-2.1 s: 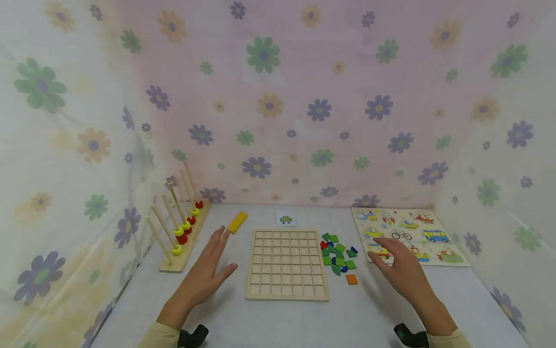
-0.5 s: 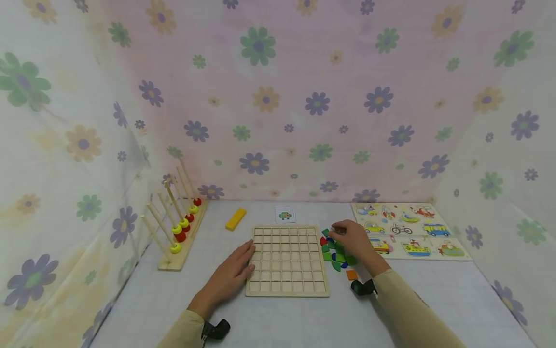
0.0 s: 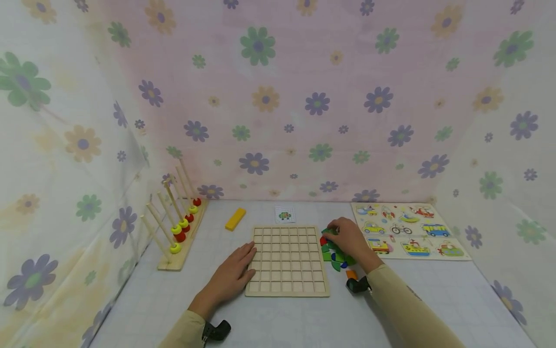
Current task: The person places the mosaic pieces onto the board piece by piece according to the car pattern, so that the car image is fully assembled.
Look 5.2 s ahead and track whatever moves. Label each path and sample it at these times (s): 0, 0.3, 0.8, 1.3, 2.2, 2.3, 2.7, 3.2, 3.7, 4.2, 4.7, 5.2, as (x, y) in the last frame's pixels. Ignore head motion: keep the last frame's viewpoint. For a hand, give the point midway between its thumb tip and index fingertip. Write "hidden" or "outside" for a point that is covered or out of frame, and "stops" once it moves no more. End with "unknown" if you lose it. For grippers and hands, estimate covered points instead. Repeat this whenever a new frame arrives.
dark green curved mosaic piece: (326, 232) (324, 230) (324, 230) (323, 230) (309, 232) (307, 232) (297, 234) (287, 240) (280, 244) stops
right hand: (331, 233) (331, 232) (329, 232) (329, 232) (314, 233) (311, 234) (302, 236) (293, 243) (284, 246) stops

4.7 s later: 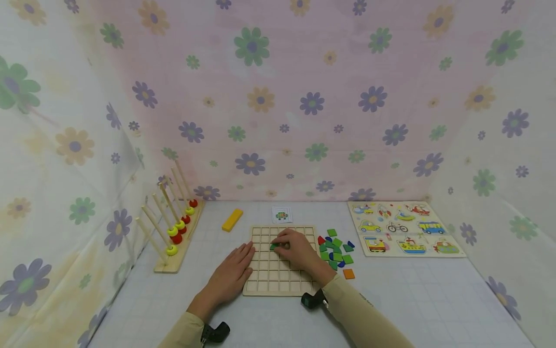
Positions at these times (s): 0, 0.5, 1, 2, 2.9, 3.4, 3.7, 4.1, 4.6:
light green square mosaic piece: (332, 232) (332, 232) (332, 232) (332, 232) (331, 232) (332, 232) (333, 231) (331, 229) (320, 232)
right hand: (278, 248) (278, 247) (310, 233) (340, 229) (338, 233) (340, 233) (340, 232) (337, 231) (326, 233)

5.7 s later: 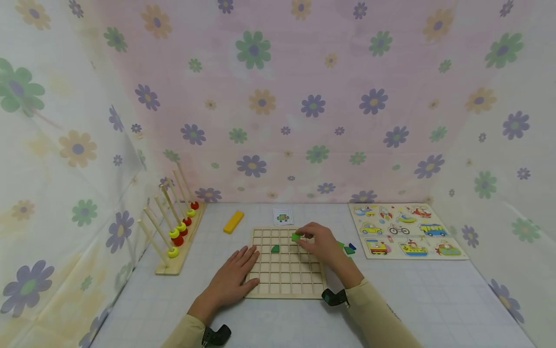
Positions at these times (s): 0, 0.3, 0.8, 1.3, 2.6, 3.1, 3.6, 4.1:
light green square mosaic piece: (295, 237) (289, 242) (285, 246) stops
right hand: (301, 239) (295, 244) (289, 248) (288, 250) (311, 234) (333, 234) (334, 245) (334, 246)

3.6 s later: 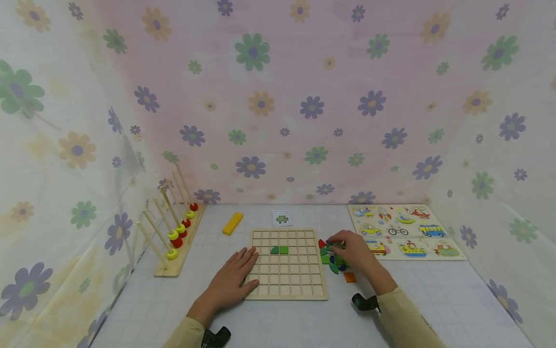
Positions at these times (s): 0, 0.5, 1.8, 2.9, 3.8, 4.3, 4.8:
dark green curved mosaic piece: (330, 247) (330, 246) (331, 239) (321, 238) (304, 240) (296, 246) (293, 250)
right hand: (333, 246) (333, 247) (333, 244) (324, 240) (307, 244) (299, 248) (296, 252)

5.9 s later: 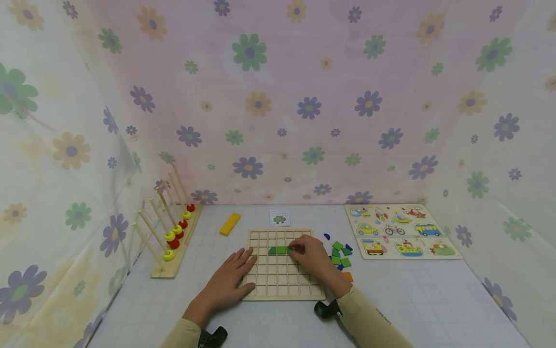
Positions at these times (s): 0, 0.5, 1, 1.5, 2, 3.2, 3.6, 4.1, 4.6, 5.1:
dark green curved mosaic piece: (321, 252) (321, 252) (321, 252) (321, 252) (321, 250) (322, 244) (313, 245) (305, 246) (296, 247) (284, 248)
right hand: (294, 252) (297, 248) (315, 237) (326, 243) (326, 252) (325, 248) (317, 247) (310, 248) (299, 250) (285, 252)

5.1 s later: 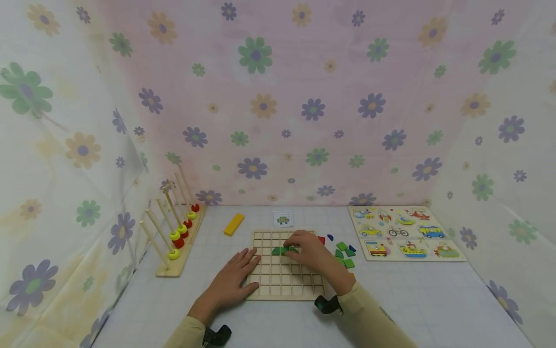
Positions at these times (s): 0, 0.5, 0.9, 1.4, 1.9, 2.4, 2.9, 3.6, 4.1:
dark green curved mosaic piece: (288, 248) (273, 254) (267, 258) stops
right hand: (289, 252) (276, 256) (270, 259) (269, 261) (268, 262) (271, 258) (302, 246) (342, 240) (345, 248)

